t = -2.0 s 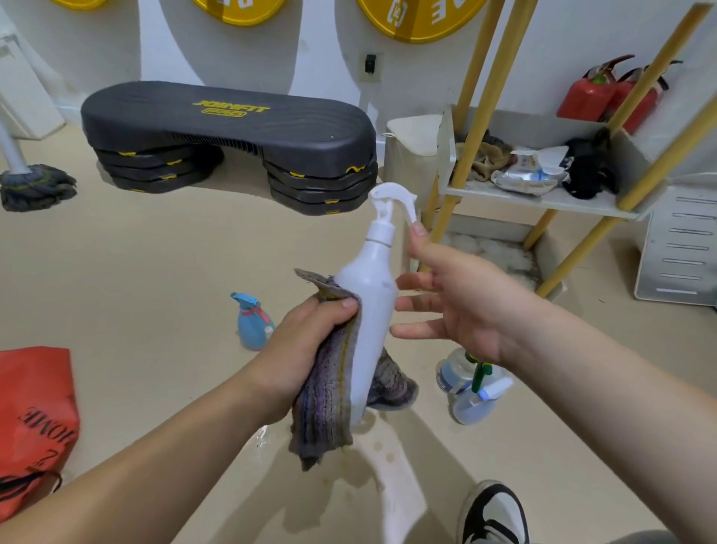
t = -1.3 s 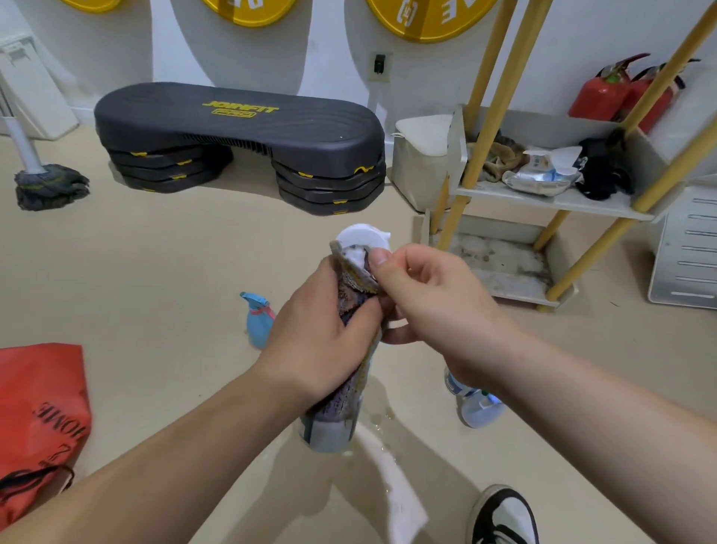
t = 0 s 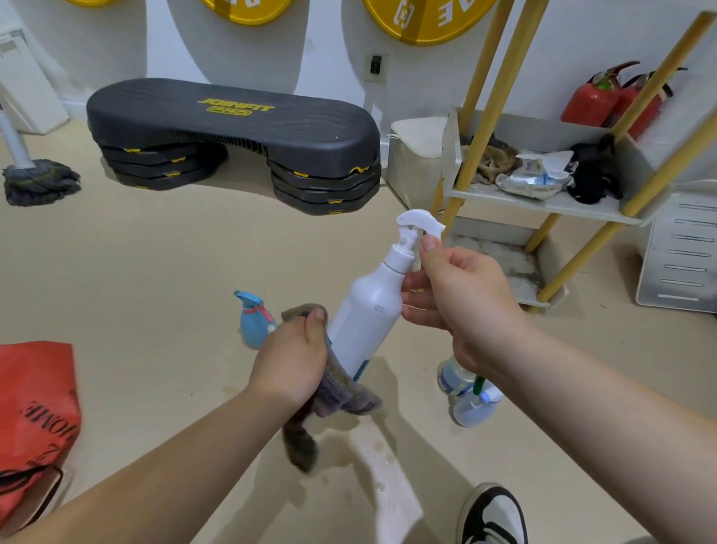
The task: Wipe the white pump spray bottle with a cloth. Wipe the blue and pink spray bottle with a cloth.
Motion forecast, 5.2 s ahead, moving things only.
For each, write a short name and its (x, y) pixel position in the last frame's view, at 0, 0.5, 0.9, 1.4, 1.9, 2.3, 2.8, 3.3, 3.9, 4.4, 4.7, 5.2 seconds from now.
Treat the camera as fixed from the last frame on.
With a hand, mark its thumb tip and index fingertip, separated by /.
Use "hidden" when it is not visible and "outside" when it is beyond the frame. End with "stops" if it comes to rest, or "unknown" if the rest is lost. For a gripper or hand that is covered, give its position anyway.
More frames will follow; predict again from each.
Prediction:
striped gray cloth: (330, 387) (347, 303) (316, 368) (403, 371) (353, 346) (388, 317) (370, 355) (377, 379) (358, 430) (358, 473) (369, 471) (358, 471)
white pump spray bottle with teal label: (366, 312) (353, 325) (344, 346) (356, 375) (385, 340) (387, 349) (365, 348) (396, 303) (433, 376) (480, 451) (483, 439) (472, 446)
left hand: (312, 309)/(321, 345) (362, 297)/(362, 298) (356, 278)/(361, 294) (367, 274)/(404, 303) (356, 304)/(377, 309) (384, 285)/(415, 292) (396, 302)/(383, 310) (341, 311)/(375, 329) (368, 348)/(377, 375) (380, 393)/(391, 417) (391, 397)/(398, 419) (382, 394)/(387, 420)
right hand: (425, 235)/(412, 274) (373, 251)/(382, 294) (383, 236)/(380, 258) (385, 251)/(393, 280) (398, 231)/(421, 256) (410, 241)/(424, 266) (393, 239)/(407, 267) (463, 225)/(461, 248) (450, 328)/(465, 330) (505, 430)/(511, 427) (504, 426)/(509, 422) (449, 453)/(459, 473)

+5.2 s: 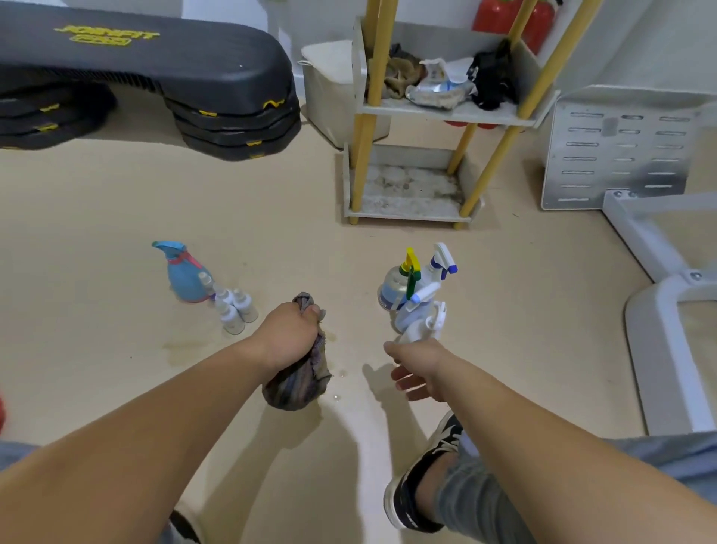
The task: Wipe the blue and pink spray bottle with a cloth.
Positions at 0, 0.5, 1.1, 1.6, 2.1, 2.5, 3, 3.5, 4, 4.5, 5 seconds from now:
striped gray cloth: (300, 372) (185, 383) (156, 302) (150, 299) (122, 282) (165, 299) (158, 229) (229, 191) (217, 298) (259, 186) (208, 203)
blue and pink spray bottle: (186, 274) (186, 274) (186, 274) (172, 277) (187, 259) (265, 235) (280, 250) (281, 299) (296, 301) (317, 300) (306, 292)
left hand: (314, 304)/(322, 325) (180, 301)/(189, 315) (154, 271)/(150, 232) (155, 257)/(142, 257) (149, 216)/(110, 219) (246, 185)/(206, 184) (122, 130)/(136, 176) (230, 173)/(252, 173) (223, 184)/(245, 200) (247, 165)/(271, 166) (212, 141)/(235, 149)
right hand: (384, 345)/(396, 362) (232, 292)/(251, 303) (215, 269)/(221, 281) (211, 278)/(222, 291) (158, 234)/(166, 220) (242, 205)/(239, 196) (255, 210)/(257, 204) (229, 231)/(251, 242) (245, 266)/(252, 267) (271, 257)/(288, 261) (288, 251)/(263, 245)

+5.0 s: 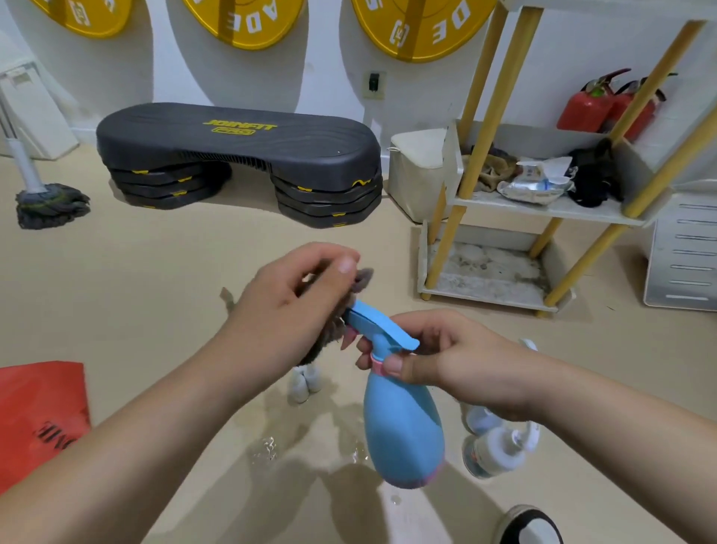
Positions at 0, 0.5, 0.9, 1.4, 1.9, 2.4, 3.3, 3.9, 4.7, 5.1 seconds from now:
striped gray cloth: (330, 320) (311, 345) (399, 323) (305, 307) (341, 351) (374, 335) (363, 253) (344, 309) (398, 316) (443, 401)
blue and pink spray bottle: (399, 404) (407, 415) (406, 427) (422, 415) (399, 385) (410, 370) (386, 387) (400, 378) (394, 380) (435, 329)
left hand: (344, 264)/(361, 272) (303, 240)/(320, 264) (383, 312)/(396, 285) (278, 242)/(291, 263) (351, 265)/(360, 293) (391, 309)/(371, 333) (346, 256)/(353, 282) (340, 263)/(331, 300) (387, 291)/(417, 309) (447, 408)/(416, 331)
right hand: (392, 366)/(368, 358) (391, 337)/(370, 344) (385, 356)/(368, 352) (400, 327)/(380, 341) (377, 325)/(377, 335) (391, 331)/(405, 329) (397, 316)/(379, 304) (424, 306)/(396, 296) (394, 314)/(382, 305) (434, 276)/(420, 275)

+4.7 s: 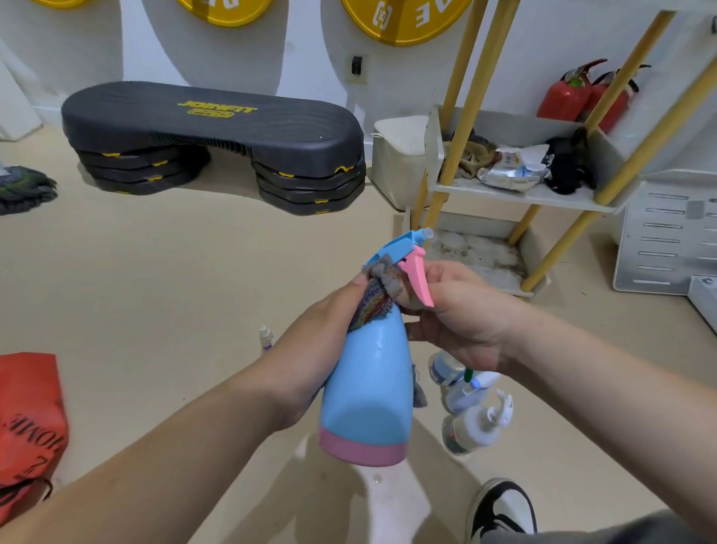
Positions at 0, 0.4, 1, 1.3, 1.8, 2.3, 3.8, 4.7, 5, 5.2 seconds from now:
striped gray cloth: (378, 297) (419, 375) (347, 383) (369, 324) (356, 318) (385, 350) (352, 351) (381, 351) (376, 345) (395, 344)
blue and pink spray bottle: (373, 359) (414, 309) (396, 319) (408, 316) (388, 328) (382, 344) (382, 345) (370, 351) (395, 317) (388, 325)
left hand: (367, 272)/(396, 290) (422, 381)/(394, 310) (359, 326)/(382, 314) (357, 307)/(386, 330) (387, 292)/(401, 315) (365, 285)/(387, 296) (335, 296)/(367, 304) (366, 303)/(376, 317) (346, 298)/(363, 326) (390, 302)/(404, 295)
right hand: (374, 295)/(362, 286) (413, 257)/(399, 256) (431, 251)/(413, 248) (418, 252)/(408, 251) (395, 257)/(388, 266) (380, 283)/(373, 281) (391, 257)/(412, 268) (373, 277)/(403, 287) (413, 252)/(435, 264) (401, 259)/(426, 272)

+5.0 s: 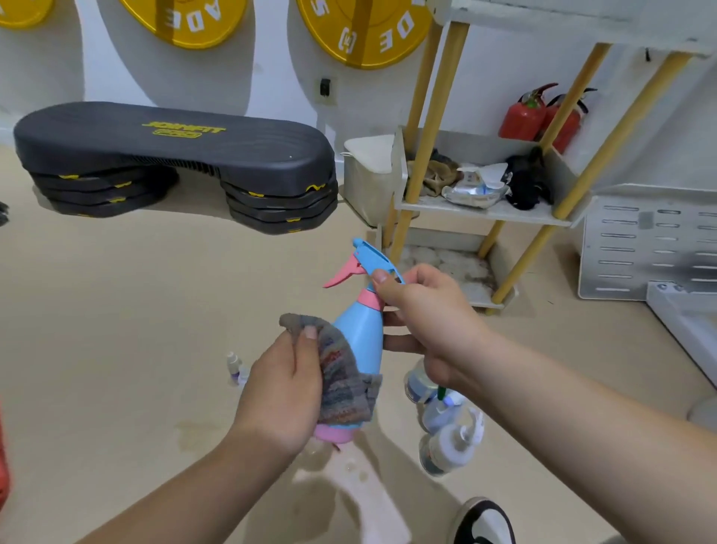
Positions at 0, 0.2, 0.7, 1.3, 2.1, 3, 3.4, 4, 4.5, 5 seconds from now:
striped gray cloth: (338, 372) (354, 372) (340, 344) (313, 381) (334, 375) (294, 384) (324, 391) (307, 384) (295, 416) (291, 364)
blue and pink spray bottle: (356, 342) (349, 350) (335, 338) (354, 333) (346, 341) (325, 396) (337, 373) (324, 380) (329, 333) (322, 398)
left hand: (305, 324)/(325, 352) (348, 328)/(364, 319) (350, 337)/(350, 307) (292, 337)/(310, 350) (354, 382)/(320, 316) (317, 313)/(335, 339) (344, 331)/(335, 345) (304, 312)/(323, 333) (275, 340)/(289, 372) (296, 300)/(339, 320)
right hand: (372, 274)/(395, 286) (361, 283)/(386, 295) (351, 285)/(375, 300) (394, 271)/(381, 285) (372, 298)/(365, 308) (353, 288)/(356, 326) (348, 284)/(345, 318) (350, 289)/(337, 325) (378, 274)/(365, 294) (344, 287)/(338, 318)

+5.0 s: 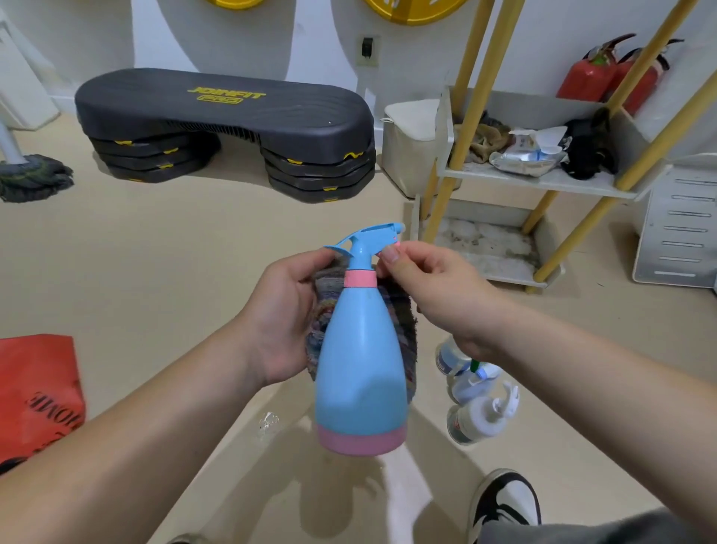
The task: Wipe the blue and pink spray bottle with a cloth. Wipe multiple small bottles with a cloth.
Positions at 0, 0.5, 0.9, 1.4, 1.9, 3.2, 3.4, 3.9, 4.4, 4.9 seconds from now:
striped gray cloth: (330, 320) (313, 367) (319, 391) (320, 404) (317, 422) (257, 397) (254, 399) (252, 388) (256, 328) (291, 313)
blue and pink spray bottle: (361, 353) (410, 343) (422, 369) (428, 383) (422, 394) stops
small white spray bottle: hidden hidden hidden (303, 347) (303, 347) (294, 343) (296, 344) (319, 336) (314, 282) (347, 287)
left hand: (337, 258)/(379, 281) (306, 304)/(319, 322) (322, 336)/(327, 351) (337, 358)/(336, 376) (336, 377)/(334, 390) (252, 361)/(258, 379) (251, 365)/(257, 381) (247, 349)/(247, 360) (247, 259)/(260, 283) (250, 224)/(291, 256)
right hand: (385, 248)/(378, 277) (416, 305)/(427, 321) (426, 340)/(432, 348) (439, 380)/(433, 386) (418, 415)/(429, 439) (292, 345)/(296, 333) (298, 349)/(299, 341) (325, 331)/(327, 330) (329, 268)/(309, 264) (367, 269)/(342, 264)

